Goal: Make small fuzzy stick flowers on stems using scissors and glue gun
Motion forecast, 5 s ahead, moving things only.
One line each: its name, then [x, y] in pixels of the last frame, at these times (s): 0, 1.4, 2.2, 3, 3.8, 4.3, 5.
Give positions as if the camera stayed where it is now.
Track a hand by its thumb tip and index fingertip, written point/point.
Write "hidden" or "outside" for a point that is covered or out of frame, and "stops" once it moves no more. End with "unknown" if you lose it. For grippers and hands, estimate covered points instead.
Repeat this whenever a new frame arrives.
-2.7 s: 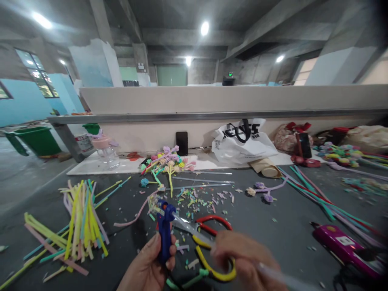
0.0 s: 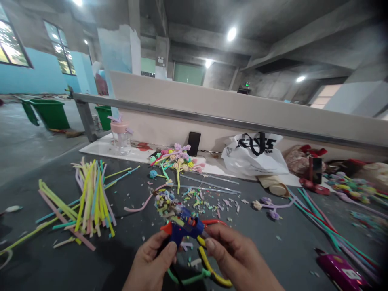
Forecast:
blue hot glue gun: [181, 230] [206, 210] [210, 222] [221, 221] [232, 194] [240, 197] [232, 204]
long translucent glue stick: hidden [287, 253] [278, 257] [286, 257] [290, 211] [307, 223] [296, 235]
mint green fuzzy stick with bud: [187, 281] [187, 281] [187, 281] [187, 281] [189, 281] [163, 216] [190, 204]
left hand: [175, 242]/[173, 234] [210, 225]/[207, 218] [209, 233]/[206, 225] [220, 236]/[222, 233] [194, 271]/[195, 269] [199, 223]/[199, 221] [197, 204]/[194, 203]
right hand: [204, 240]/[204, 246] [210, 249]/[208, 219] [246, 241]/[233, 232] [221, 244]/[208, 226] [238, 203]/[231, 208] [241, 207]/[237, 209] [235, 220]/[225, 207]

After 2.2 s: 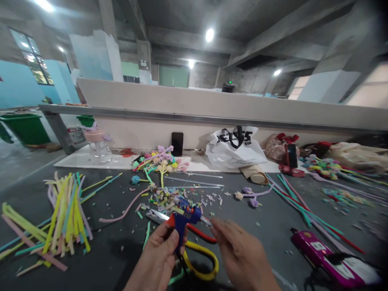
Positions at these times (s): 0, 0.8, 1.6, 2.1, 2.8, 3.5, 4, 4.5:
blue hot glue gun: [182, 219] [190, 216] [206, 188] [214, 190] [205, 198] [208, 205] [206, 202] [210, 209]
long translucent glue stick: [242, 241] [244, 240] [254, 196] [270, 205] [258, 218] [259, 240] [261, 236] [268, 237]
mint green fuzzy stick with bud: [147, 234] [147, 234] [170, 281] [144, 220] [169, 203] [187, 220] [187, 226] [172, 267]
left hand: [180, 230]/[180, 222] [187, 231]/[191, 227] [171, 270]/[173, 268] [175, 221]/[176, 219] [171, 203]/[169, 203] [181, 223]/[188, 222] [181, 225]/[187, 232] [192, 231]/[199, 253]
right hand: [216, 231]/[206, 225] [189, 238]/[182, 223] [210, 196]/[206, 202] [215, 199]/[212, 202] [206, 213]/[199, 202] [191, 221]/[194, 207] [191, 224]/[193, 206] [195, 233]/[191, 219]

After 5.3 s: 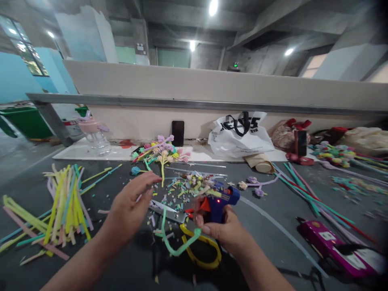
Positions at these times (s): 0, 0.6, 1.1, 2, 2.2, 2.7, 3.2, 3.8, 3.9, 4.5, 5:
blue hot glue gun: [219, 201] [226, 196] [217, 200] [212, 201] [210, 197] [206, 206] [206, 210] stops
long translucent glue stick: [285, 230] [291, 231] [283, 227] [266, 213] [267, 216] [256, 226] [254, 226] stops
mint green fuzzy stick with bud: [174, 253] [179, 258] [166, 270] [154, 273] [151, 265] [147, 225] [152, 225] stops
left hand: [154, 196]/[161, 191] [156, 189]/[160, 190] [195, 231]/[203, 252] [198, 237]/[198, 250] [188, 218]/[186, 232] [163, 186]/[161, 198] [165, 189]/[162, 197] stops
right hand: [202, 230]/[197, 212] [216, 230]/[210, 202] [208, 235]/[198, 209] [202, 235]/[191, 213] [199, 221]/[193, 204] [189, 214]/[187, 208] [186, 218]/[188, 217] [185, 217]/[188, 221] stops

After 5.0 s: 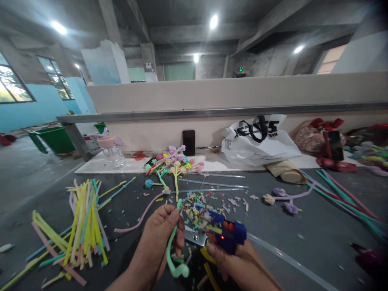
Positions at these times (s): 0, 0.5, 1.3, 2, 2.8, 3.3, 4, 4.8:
blue hot glue gun: [228, 234] [227, 234] [228, 232] [240, 215] [281, 267] [293, 283] [290, 271] [290, 271]
long translucent glue stick: [294, 262] [294, 263] [297, 262] outside outside outside outside outside
mint green fuzzy stick with bud: [169, 251] [173, 259] [159, 251] [147, 244] [152, 248] [152, 243] [140, 254] [149, 265]
left hand: [182, 208]/[180, 219] [181, 208]/[180, 222] [184, 210]/[181, 226] [179, 218]/[174, 220] [179, 218]/[175, 224] [177, 217]/[174, 222] [175, 215]/[171, 220] [169, 214]/[168, 227]
right hand: [203, 244]/[208, 243] [205, 246]/[210, 248] [206, 240]/[212, 244] [228, 217]/[225, 220] [288, 256]/[281, 263] outside [194, 263]/[184, 263] [182, 239]/[177, 249]

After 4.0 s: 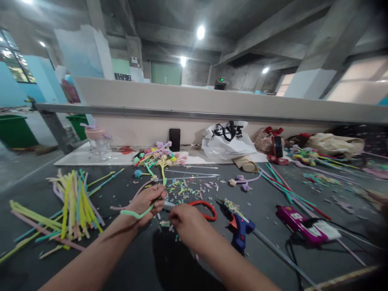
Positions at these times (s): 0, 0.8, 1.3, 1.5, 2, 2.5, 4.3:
mint green fuzzy stick with bud: [139, 216] [147, 223] [149, 228] [149, 230] [149, 232] [149, 234] [151, 238]
left hand: [166, 189]/[163, 193] [161, 190]/[160, 199] [165, 193]/[165, 202] [167, 194]/[165, 203] [168, 197]/[167, 204] [169, 196]/[167, 204] [166, 198]/[165, 205]
right hand: [180, 220]/[172, 222] [171, 208]/[167, 215] [175, 195]/[174, 198] stops

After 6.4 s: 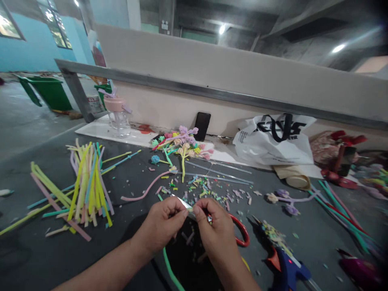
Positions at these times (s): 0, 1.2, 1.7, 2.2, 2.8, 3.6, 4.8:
mint green fuzzy stick with bud: [168, 264] [185, 257] [159, 252] [147, 256] [160, 266] [142, 242] [139, 235]
left hand: [188, 212]/[184, 219] [188, 220]/[184, 224] [189, 206]/[185, 218] [190, 228]/[193, 229] [197, 223]/[192, 219] [183, 202]/[178, 210] [181, 202]/[176, 207]
right hand: [197, 207]/[195, 213] [197, 208]/[200, 220] [204, 209]/[197, 201] [198, 224]/[193, 220] [198, 210]/[198, 213] [269, 224]/[261, 222] outside

